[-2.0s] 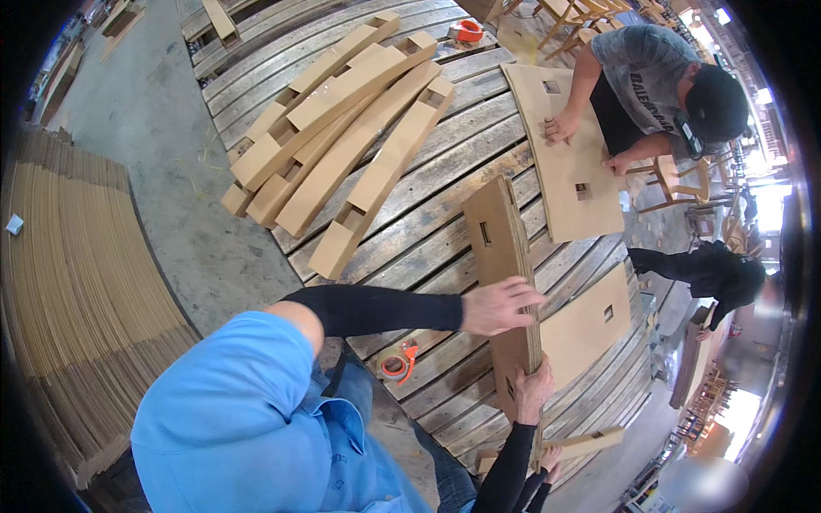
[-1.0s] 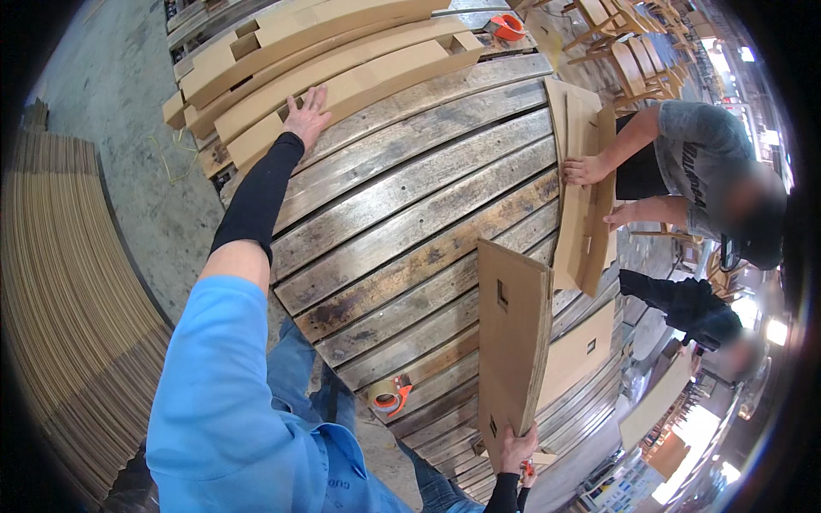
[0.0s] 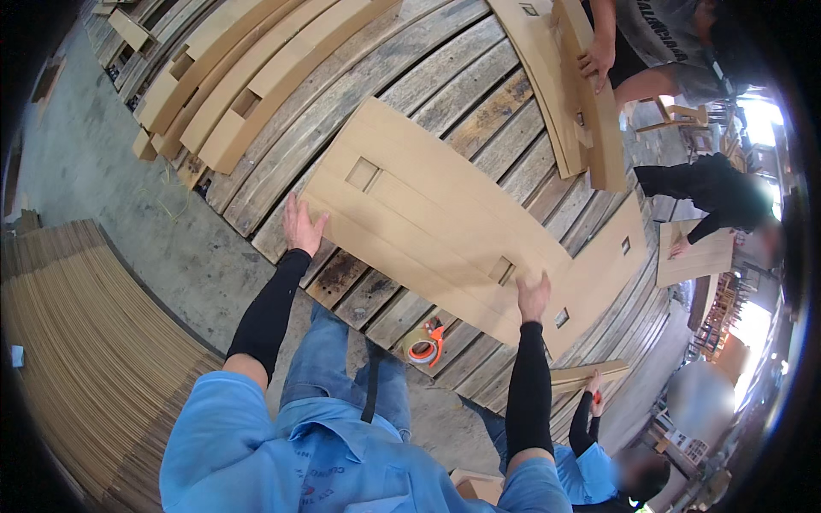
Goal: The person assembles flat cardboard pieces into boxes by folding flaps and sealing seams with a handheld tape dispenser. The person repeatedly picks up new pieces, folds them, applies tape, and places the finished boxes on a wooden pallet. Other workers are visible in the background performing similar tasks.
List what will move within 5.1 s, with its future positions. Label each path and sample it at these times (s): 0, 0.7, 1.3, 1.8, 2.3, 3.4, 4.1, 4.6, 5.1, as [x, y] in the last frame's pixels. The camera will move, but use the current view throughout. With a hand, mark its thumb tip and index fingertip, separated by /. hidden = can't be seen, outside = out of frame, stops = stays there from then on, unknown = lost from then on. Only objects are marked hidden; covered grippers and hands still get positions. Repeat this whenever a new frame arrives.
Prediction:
orange tape dispenser: [425, 345] [425, 345] [425, 345] [425, 345] [425, 345] [425, 345] [416, 346] [466, 320] [470, 251]
stack of flat cardboard sheets: [430, 224] [427, 228] [448, 183] stops
cardboard box blank with square holes: hidden [436, 231] [425, 243] [416, 245] [421, 230] [417, 242] [438, 242] stops
left hand: [325, 215]/[305, 201] [311, 231]/[302, 225] [358, 288]/[366, 258] [396, 269]/[400, 258] [404, 261]/[401, 257] [403, 263]/[409, 253] [421, 256]/[428, 238] [425, 255]/[431, 240] [428, 255]/[433, 239]
right hand: [516, 281]/[544, 272] [479, 349]/[512, 330] [458, 305]/[459, 298] [466, 289]/[463, 282] [471, 236]/[488, 201] [436, 276]/[444, 241] [423, 351]/[444, 344] [473, 330]/[485, 308] [473, 251]/[472, 238]

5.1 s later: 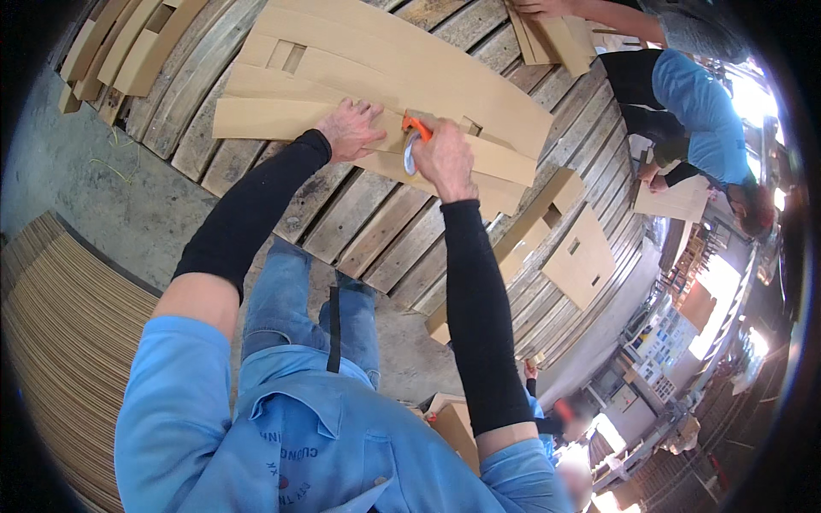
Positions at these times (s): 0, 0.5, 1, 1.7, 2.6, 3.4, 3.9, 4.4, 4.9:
orange tape dispenser: [416, 139] [407, 182] [399, 158] [403, 208] [388, 128] [383, 355] [370, 356] [355, 358] [348, 331]
cardboard box blank with square holes: [378, 132] [377, 126] [353, 133] [362, 119] [375, 94] [330, 233] [168, 184] hidden hidden
left hand: [369, 151]/[374, 133] [382, 149]/[397, 138] [381, 154]/[389, 132] [375, 144]/[376, 111] [376, 113]/[379, 83] [302, 264]/[301, 216] [184, 220]/[165, 178] unknown
right hand: [420, 139]/[419, 126] [399, 197]/[409, 172] [397, 175]/[402, 149] [392, 230]/[399, 201] [365, 143]/[365, 136] [388, 342]/[393, 334] [315, 358]/[318, 356] [357, 353]/[366, 348] [353, 333]/[354, 323]

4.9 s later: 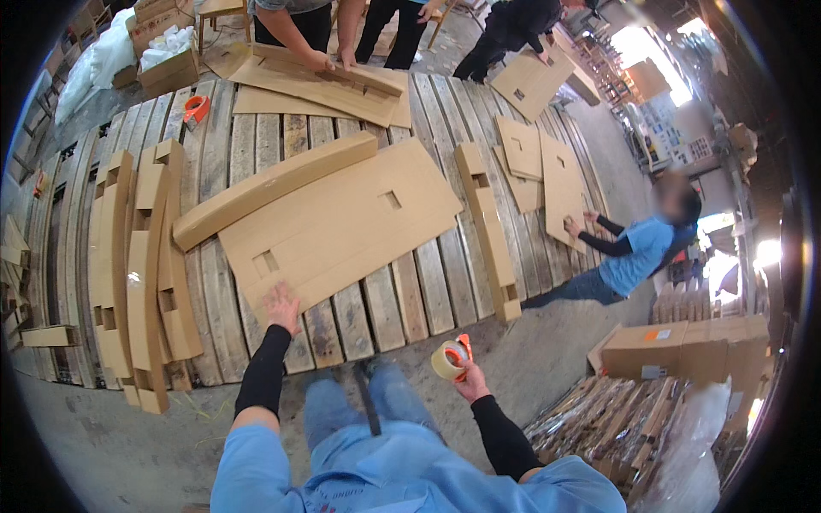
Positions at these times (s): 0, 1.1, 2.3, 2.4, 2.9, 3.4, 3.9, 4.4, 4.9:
orange tape dispenser: [452, 358] [453, 301] [453, 301] [453, 301] [453, 301] [453, 301] [453, 301] [453, 301] [444, 323]
cardboard box blank with square holes: [340, 228] [334, 230] [324, 279] [319, 278] [305, 280] [316, 282] [322, 287] [352, 309] [374, 291]
left hand: [297, 328]/[293, 301] [283, 329]/[288, 314] [305, 332]/[292, 310] [312, 322]/[302, 304] [319, 313]/[308, 307] [319, 307]/[308, 304] [327, 329]/[324, 320] [338, 338]/[334, 332] [370, 314]/[367, 307]
right hand: [458, 359]/[453, 355] [409, 239]/[415, 240] [380, 287]/[385, 278] [380, 281]/[387, 275] [342, 250]/[328, 219] [351, 260]/[340, 249] [349, 299]/[334, 282] [452, 308]/[468, 297] [450, 323]/[450, 312]

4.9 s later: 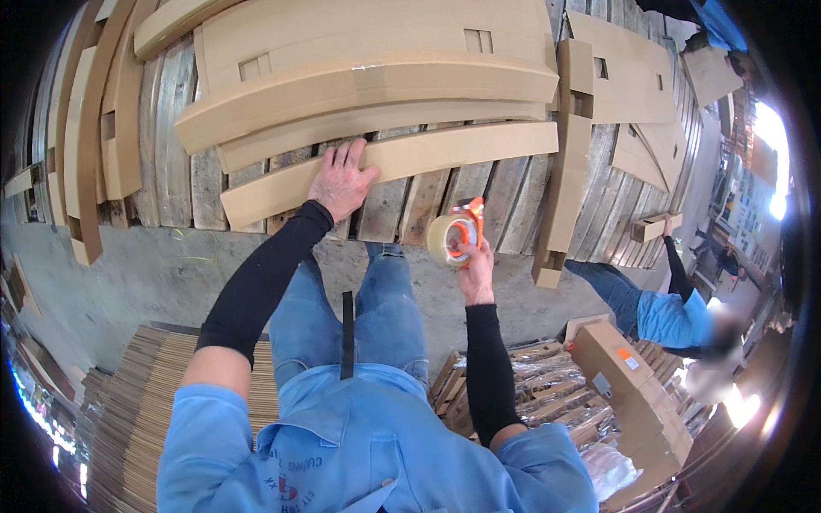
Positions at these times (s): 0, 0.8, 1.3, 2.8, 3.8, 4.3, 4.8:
orange tape dispenser: [455, 235] [429, 209] [429, 203] [426, 237] [449, 282] [465, 282] [469, 242]
cardboard box blank with square holes: [385, 156] [393, 158] [397, 156] [394, 171] [354, 205] [113, 100] [65, 108]
left hand: [366, 183]/[367, 173] [366, 183]/[369, 171] [400, 178]/[417, 157] [407, 178]/[399, 166] [386, 219]/[386, 187] [118, 120]/[102, 108] [196, 177]/[177, 160]
right hand: [462, 244]/[470, 226] [425, 234]/[423, 205] [424, 234]/[421, 205] [416, 265]/[415, 238] [451, 277]/[452, 254] [466, 278]/[481, 261] [466, 244]/[469, 226]

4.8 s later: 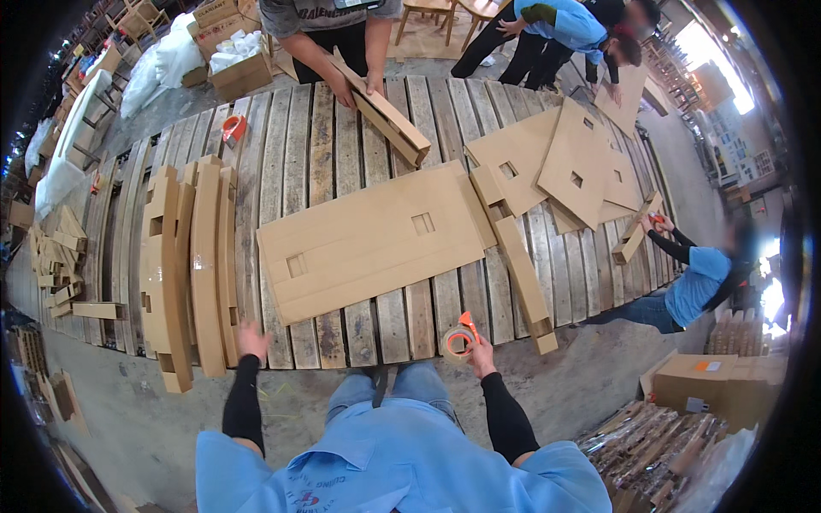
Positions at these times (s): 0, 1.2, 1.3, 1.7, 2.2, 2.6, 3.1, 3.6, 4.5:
orange tape dispenser: [460, 339] [485, 307] stops
cardboard box blank with square holes: [372, 241] [380, 241] [374, 241] [374, 240] [368, 248] [376, 259] [376, 267] [383, 277] [369, 273]
left hand: [270, 336]/[254, 325] [292, 316]/[275, 310] [293, 318]/[277, 313] [298, 324]/[284, 318] [288, 325]/[273, 319] [267, 330]/[255, 332] [275, 334]/[264, 329] [369, 321]/[362, 305] [383, 303]/[369, 295]
right hand: [467, 344]/[466, 333] [478, 244]/[496, 235] [471, 246]/[488, 236] [464, 254]/[483, 241] [463, 255]/[476, 241] [476, 271]/[488, 252] [444, 285]/[432, 272] [448, 284]/[450, 280] [407, 245]/[397, 224]

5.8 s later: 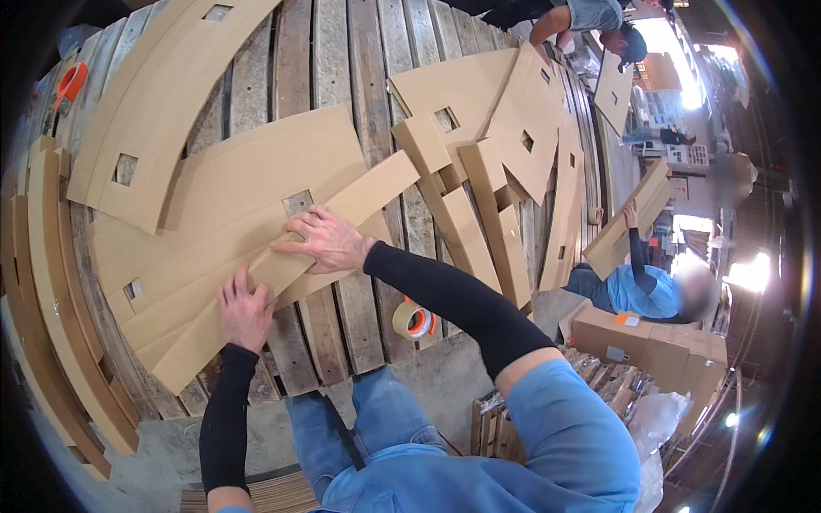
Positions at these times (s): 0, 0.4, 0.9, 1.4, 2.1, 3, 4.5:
orange tape dispenser: [414, 319] [414, 319] [414, 319] [418, 310] [399, 305] [402, 304] [293, 268]
cardboard box blank with square holes: [289, 263] [286, 258] [283, 254] [277, 252] [271, 253] [273, 254] [273, 266]
left hand: [270, 307]/[262, 296] [265, 297]/[259, 287] [265, 295]/[254, 284] [261, 290]/[249, 280] [263, 289]/[250, 277] [270, 290]/[257, 277] [281, 288]/[265, 271]
right hand: [309, 275]/[273, 248] [307, 274]/[274, 238] [303, 273]/[272, 237] [402, 323]/[426, 294] [403, 306]/[411, 300] [407, 304]/[416, 298] [306, 278]/[294, 245]

